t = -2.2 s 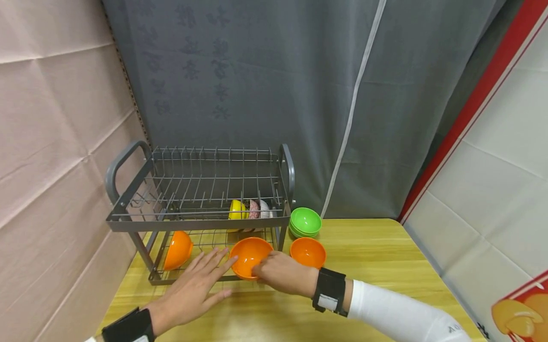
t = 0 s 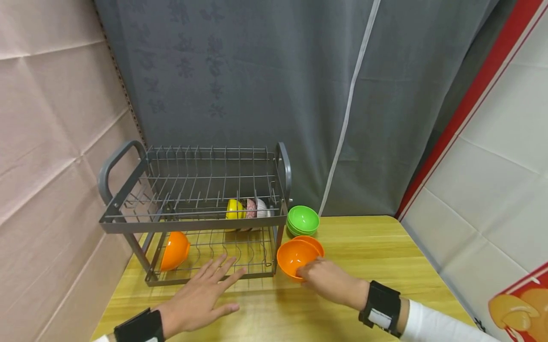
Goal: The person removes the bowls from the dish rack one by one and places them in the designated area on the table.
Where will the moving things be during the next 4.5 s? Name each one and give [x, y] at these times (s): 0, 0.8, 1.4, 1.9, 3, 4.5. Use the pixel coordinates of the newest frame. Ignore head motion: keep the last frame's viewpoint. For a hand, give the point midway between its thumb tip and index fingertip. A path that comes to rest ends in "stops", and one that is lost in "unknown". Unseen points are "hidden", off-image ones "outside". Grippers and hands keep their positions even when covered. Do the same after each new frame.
orange plastic bowl: [298, 259] [310, 245] [305, 249] stops
right hand: [304, 287] [313, 267] [307, 271] [305, 272] [293, 272] [255, 296]

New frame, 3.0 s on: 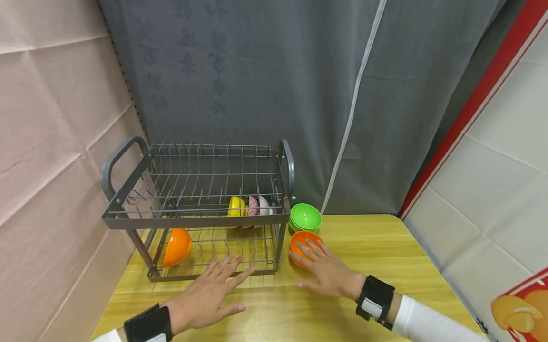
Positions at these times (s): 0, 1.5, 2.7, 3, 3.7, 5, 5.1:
orange plastic bowl: [177, 247] [177, 247] [177, 247] [179, 244] [178, 245] [188, 244] [190, 244]
left hand: [252, 289] [233, 278] [182, 240] [178, 238] [179, 253] [190, 250] [191, 251]
right hand: [295, 270] [257, 294] [249, 291] [246, 292] [244, 292] [237, 280] [236, 278]

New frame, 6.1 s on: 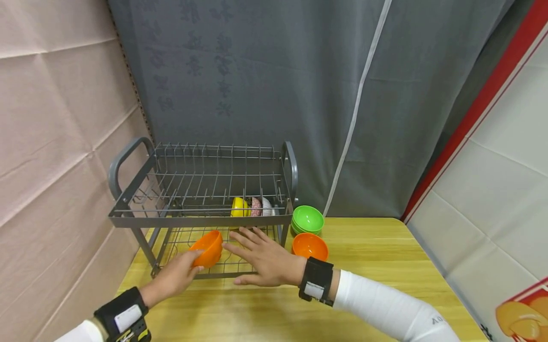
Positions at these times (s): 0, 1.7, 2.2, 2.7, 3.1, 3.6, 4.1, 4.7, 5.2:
orange plastic bowl: [207, 249] [222, 253] [223, 252] [228, 251] [235, 249] [244, 251] [250, 256] [263, 261] [275, 264]
right hand: [229, 265] [223, 277] [231, 282] [232, 280] [239, 278] [249, 278] [255, 284] [266, 289] [278, 292]

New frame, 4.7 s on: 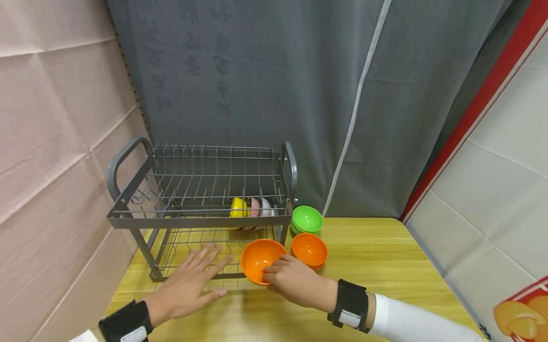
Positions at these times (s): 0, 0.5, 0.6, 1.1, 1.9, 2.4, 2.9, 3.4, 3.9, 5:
orange plastic bowl: [263, 261] [274, 264] [277, 265] [291, 265] [316, 249] [316, 244] [310, 247] stops
left hand: [230, 275] [241, 280] [243, 281] [253, 287] [271, 296] stops
right hand: [265, 290] [278, 293] [280, 293] [292, 291] [317, 271] [316, 265] [311, 268] [308, 270] [304, 260] [294, 275]

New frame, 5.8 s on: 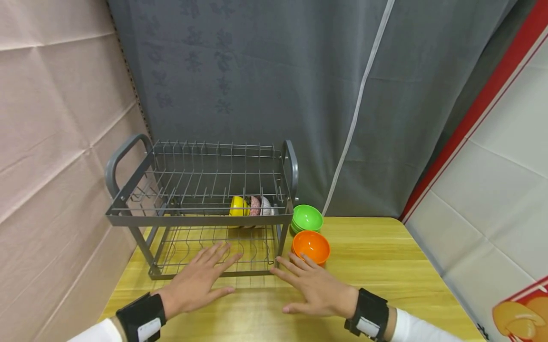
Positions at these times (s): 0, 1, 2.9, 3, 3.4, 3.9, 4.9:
left hand: [239, 272] [230, 245] unknown

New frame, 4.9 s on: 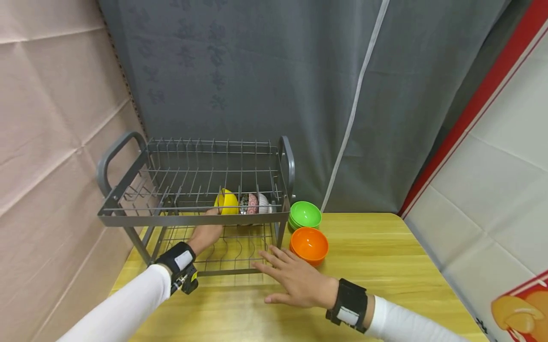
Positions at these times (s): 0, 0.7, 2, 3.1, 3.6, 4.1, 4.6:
yellow plastic bowl: [227, 204] [217, 215] [227, 243] [232, 247] [233, 248] stops
left hand: [223, 213] [217, 237] [219, 270] [220, 274] [222, 276] [224, 277] [230, 275]
right hand: [258, 283] [251, 278] [234, 267] [243, 275] stops

